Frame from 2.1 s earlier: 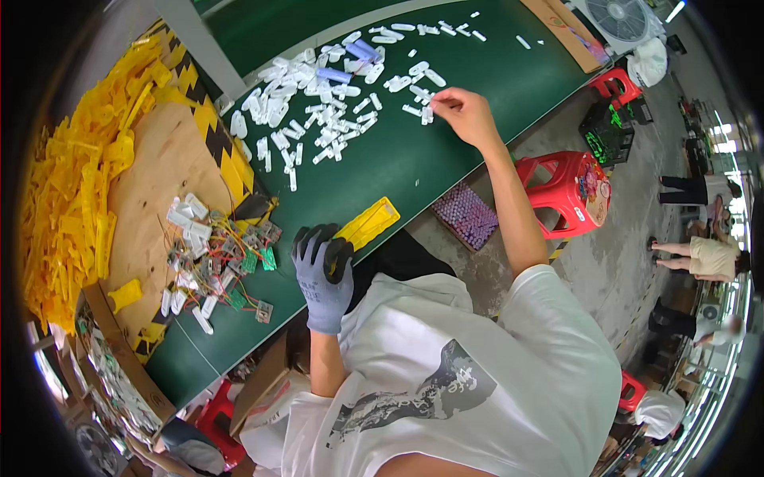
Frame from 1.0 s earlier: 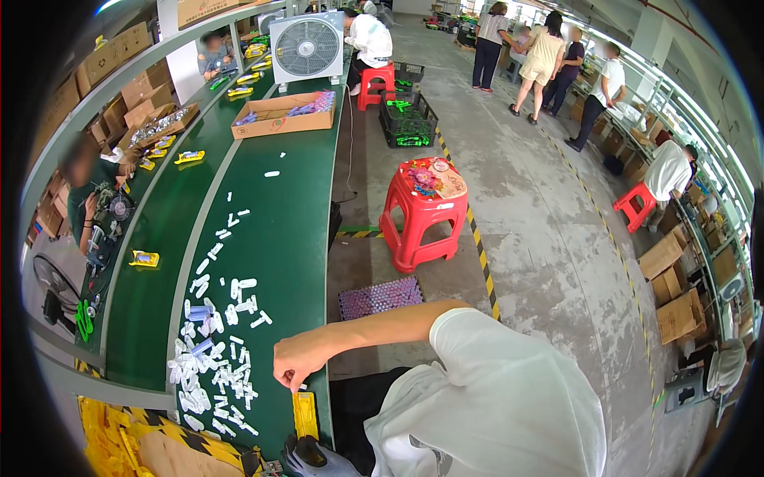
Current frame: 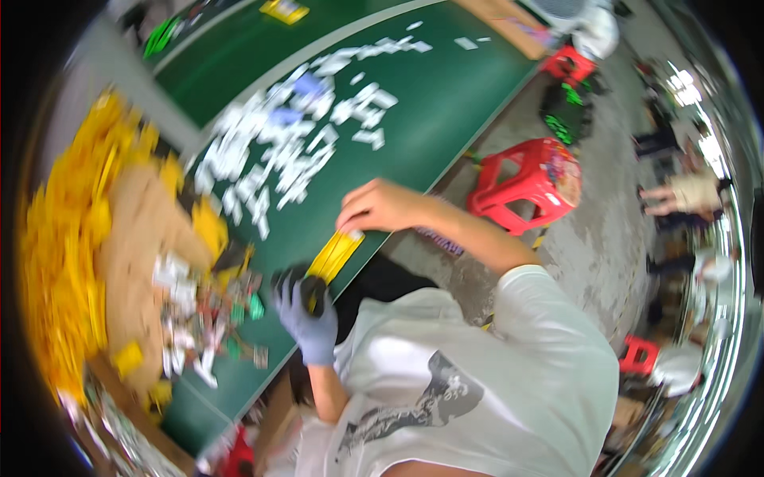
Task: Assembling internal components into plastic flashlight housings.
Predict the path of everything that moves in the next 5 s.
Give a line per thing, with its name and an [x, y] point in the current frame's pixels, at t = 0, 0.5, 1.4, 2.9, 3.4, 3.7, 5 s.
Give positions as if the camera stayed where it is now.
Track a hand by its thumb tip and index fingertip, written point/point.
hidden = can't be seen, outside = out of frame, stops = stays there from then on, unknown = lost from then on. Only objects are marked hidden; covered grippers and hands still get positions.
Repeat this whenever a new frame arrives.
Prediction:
yellow flashlight housing: [330, 261] [321, 264] [323, 267] [312, 264] [280, 302] [285, 297] [287, 293]
green circuit board with wires: hidden hidden hidden [304, 258] [275, 285] [281, 279] [281, 272]
purple cylindrical battery: [284, 116] [284, 116] [266, 121] [335, 262] [299, 310] [302, 310] hidden
white oval plastic switch cover: hidden hidden hidden hidden hidden [235, 164] [305, 248]
left hand: [322, 290]/[310, 279] [319, 288]/[312, 280] [326, 284]/[316, 279] [355, 316]/[316, 309] [308, 301]/[259, 278] [313, 298]/[262, 272] [287, 275]/[271, 260]
right hand: [349, 231]/[341, 228] [344, 235]/[328, 218] [277, 120]/[278, 112] [346, 278]/[339, 251] [303, 207]/[311, 203] [250, 169]/[237, 160] [298, 271]/[307, 267]

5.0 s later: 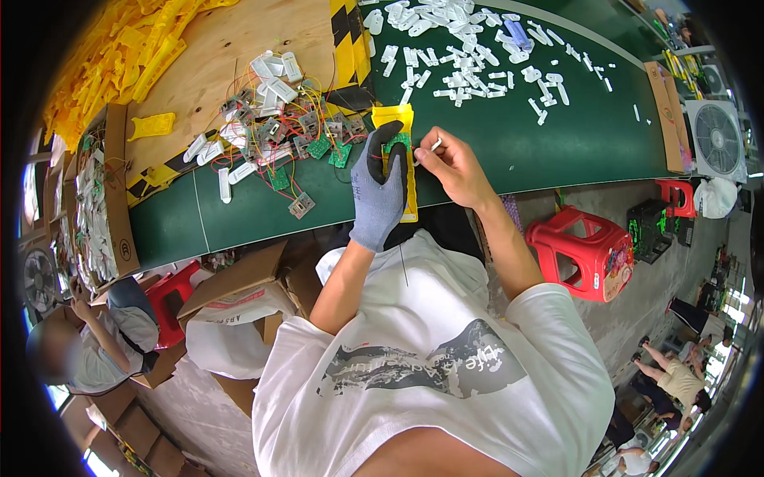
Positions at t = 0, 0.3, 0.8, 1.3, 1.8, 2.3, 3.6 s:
yellow flashlight housing: [400, 163] [402, 163] [401, 163] [402, 163] [408, 163] [402, 139] outside
green circuit board with wires: [398, 144] [400, 145] [397, 145] [403, 143] [411, 143] [389, 118] hidden
white oval plastic switch cover: [437, 144] [435, 147] [414, 139] [417, 141] [423, 139] [410, 107] hidden
left hand: [400, 152]/[397, 127] [402, 152]/[398, 128] [400, 150]/[396, 133] [403, 156]/[401, 137] [407, 154]/[404, 137] [408, 118]/[385, 86] [446, 9]/outside
right hand: [414, 156]/[422, 160] [418, 158]/[425, 154] [410, 158]/[410, 131] [415, 156]/[413, 134] [420, 154]/[418, 133] [429, 150]/[424, 109] [726, 340]/[707, 334]

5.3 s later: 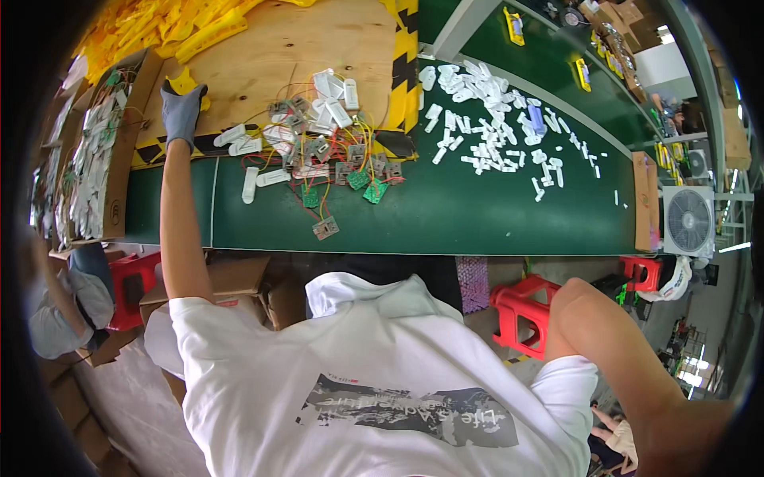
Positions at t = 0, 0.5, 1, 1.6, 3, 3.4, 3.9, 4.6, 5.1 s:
yellow flashlight housing: [185, 86] [256, 88] [256, 152] [269, 168] [314, 126] [353, 140] [426, 208] [433, 211] [438, 216]
green circuit board with wires: hidden hidden hidden [400, 133] [395, 246] [457, 247] [428, 186] [435, 195] [441, 202]
left hand: [201, 81]/[174, 74] [233, 106]/[235, 88] [271, 159]/[255, 142] [283, 167]/[264, 157] [330, 138]/[301, 109] [354, 163]/[324, 123] [410, 199]/[416, 184] [424, 200]/[425, 202] [430, 207]/[430, 207]

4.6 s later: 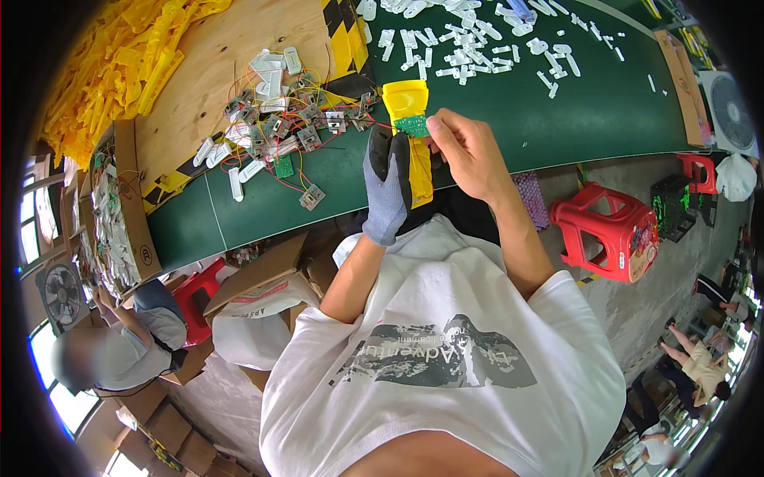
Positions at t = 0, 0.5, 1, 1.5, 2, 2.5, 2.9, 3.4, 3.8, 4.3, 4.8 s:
yellow flashlight housing: [412, 144] [422, 148] [419, 151] [414, 154] [419, 153] [422, 153] [424, 153] [418, 150] [416, 153] [415, 156] [410, 155]
left hand: [402, 135]/[406, 136] [411, 140]/[414, 140] [408, 141]/[410, 144] [403, 143]/[411, 137] [402, 141]/[414, 143] [410, 141]/[413, 143] [410, 138]/[416, 138] [406, 136]/[393, 110] [416, 136]/[415, 119] [414, 138]/[411, 129] [409, 137]/[403, 123]
right hand: [430, 122]/[433, 134] [436, 133]/[440, 141] [439, 138]/[436, 148] [432, 144]/[433, 147] [441, 132]/[439, 145] [434, 126]/[442, 139] [439, 123]/[444, 144] [431, 124]/[438, 139] [428, 131]/[436, 141] [432, 143]/[433, 142] [428, 138]/[431, 140]

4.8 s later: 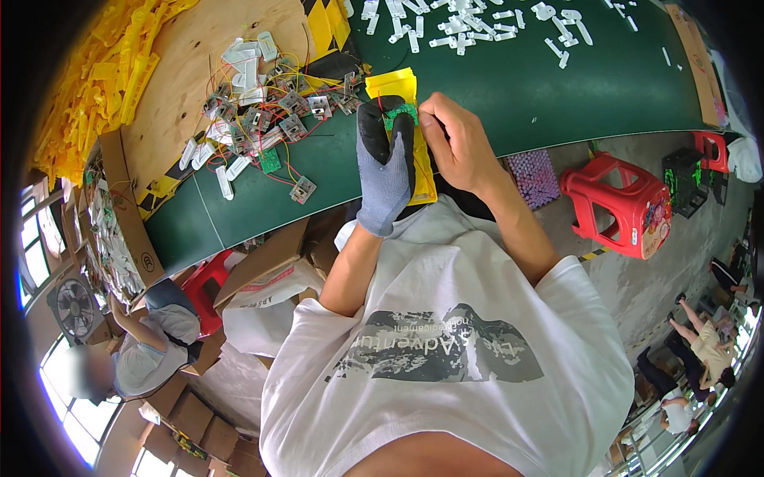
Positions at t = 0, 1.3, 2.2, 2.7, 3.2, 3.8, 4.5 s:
yellow flashlight housing: [406, 137] [403, 133] [404, 132] [396, 119] [406, 137] [413, 136] [404, 132]
green circuit board with wires: [401, 116] [398, 109] [401, 108] [384, 102] [382, 131] hidden hidden
purple cylindrical battery: outside outside outside outside [542, 59] [474, 146] [489, 121]
left hand: [402, 118]/[395, 103] [402, 117]/[396, 103] [401, 108]/[393, 94] [395, 118]/[363, 87] [386, 162]/[349, 113] [399, 149]/[404, 134] [388, 142]/[394, 127]
right hand: [424, 118]/[428, 120] [553, 50]/[559, 49] outside outside [518, 56]/[519, 41] [441, 159]/[445, 127] [449, 117]/[454, 114]

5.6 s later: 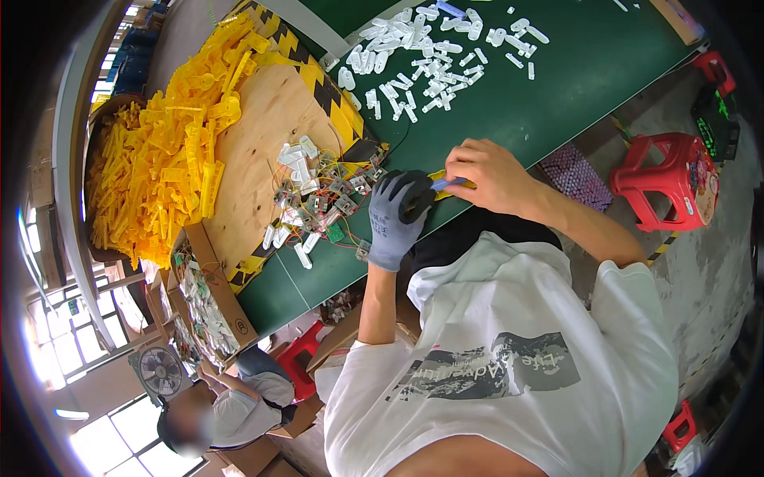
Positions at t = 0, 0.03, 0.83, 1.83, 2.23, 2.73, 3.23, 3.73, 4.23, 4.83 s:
yellow flashlight housing: [432, 187] [432, 186] [439, 187] [443, 190] [448, 165] [415, 189] [432, 183] [431, 186] [429, 186] [422, 189]
green circuit board with wires: hidden hidden hidden hidden [432, 157] [402, 172] [416, 167] [417, 171] stops
purple cylindrical battery: [449, 184] [448, 183] [449, 183] [451, 186] [472, 174] [428, 210] hidden hidden hidden hidden
small white plastic strip: hidden hidden [479, 77] [478, 175] hidden hidden hidden hidden hidden hidden
white oval plastic switch cover: hidden hidden hidden hidden hidden hidden [446, 34] [443, 140] [440, 160] [423, 166]
left hand: [426, 200]/[425, 184] [427, 200]/[426, 183] [431, 200]/[427, 184] [437, 202]/[429, 186] [420, 218]/[363, 208] [416, 176]/[391, 157] [420, 170]/[419, 159] [426, 172]/[417, 160] [420, 172]/[413, 161] [415, 178]/[408, 165]
right hand: [449, 189]/[457, 178] [449, 187]/[457, 177] [491, 75]/[496, 72] [483, 190]/[473, 160] [476, 197]/[490, 174] [459, 72]/[467, 71] [442, 45]/[449, 38] [441, 160]/[444, 160] [430, 177]/[439, 181] [429, 180]/[420, 158]

